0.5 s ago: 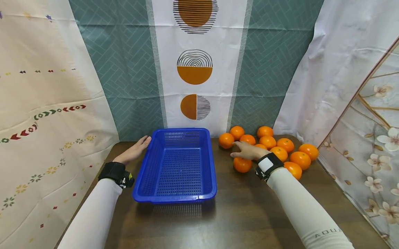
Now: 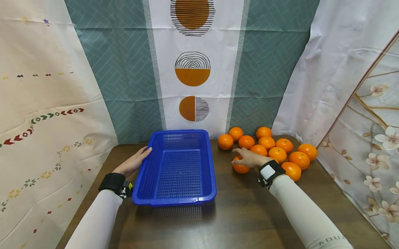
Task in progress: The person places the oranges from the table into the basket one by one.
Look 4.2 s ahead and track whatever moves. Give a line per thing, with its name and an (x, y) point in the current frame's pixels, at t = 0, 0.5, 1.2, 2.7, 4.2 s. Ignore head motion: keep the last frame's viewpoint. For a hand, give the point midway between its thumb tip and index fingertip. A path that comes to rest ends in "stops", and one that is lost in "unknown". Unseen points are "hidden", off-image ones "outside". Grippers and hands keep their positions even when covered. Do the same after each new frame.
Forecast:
orange: (241, 165) (240, 164) (239, 162) (238, 161) (207, 132)

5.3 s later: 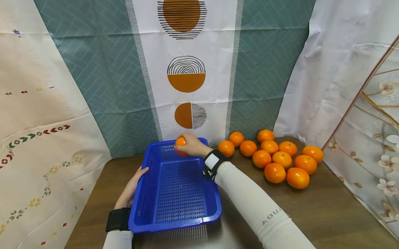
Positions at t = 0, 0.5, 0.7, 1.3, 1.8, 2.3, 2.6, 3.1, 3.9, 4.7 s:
orange: (183, 146) (172, 155) (169, 156) (165, 159) (165, 164) stops
right hand: (174, 143) (164, 152) (161, 154) (156, 161) (157, 166) (156, 163) (156, 158) (160, 146) (174, 121) (212, 120)

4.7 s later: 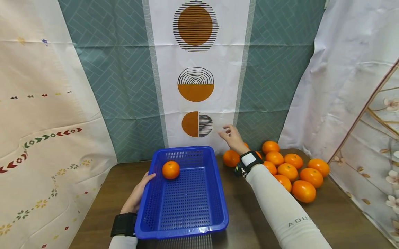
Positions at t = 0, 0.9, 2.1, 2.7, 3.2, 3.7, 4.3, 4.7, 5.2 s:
orange: (231, 158) (231, 158) (228, 158) (228, 159) (227, 159) (227, 153) (217, 142) (206, 139) (190, 146)
right hand: (219, 130) (222, 146) (221, 157) (221, 159) (220, 160) (220, 153) (210, 138) (197, 134) (181, 141)

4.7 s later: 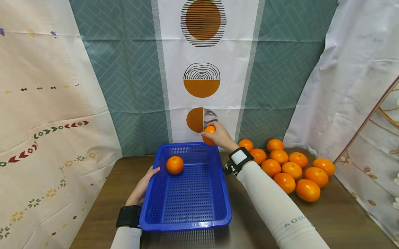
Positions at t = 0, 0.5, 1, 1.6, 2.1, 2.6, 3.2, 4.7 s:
orange: (211, 135) (195, 142) (192, 149) (191, 157) (190, 163) (189, 164) (189, 164) (192, 165)
right hand: (202, 130) (185, 137) (183, 145) (183, 156) (181, 166) (182, 166) (182, 166) (179, 145)

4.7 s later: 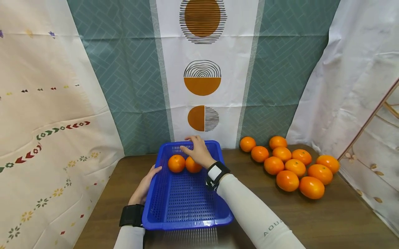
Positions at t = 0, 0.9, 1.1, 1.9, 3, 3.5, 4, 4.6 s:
right hand: (181, 144) (212, 125) (218, 125) (239, 132) (238, 141) stops

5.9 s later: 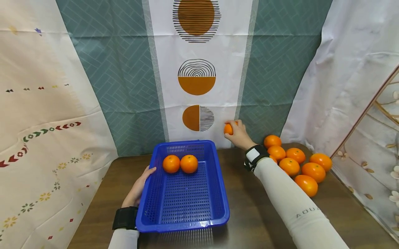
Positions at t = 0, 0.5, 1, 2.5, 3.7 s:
orange: (231, 129) (217, 127) (198, 131) (171, 167) (169, 180)
right hand: (224, 128) (210, 124) (192, 128) (163, 168) (162, 182)

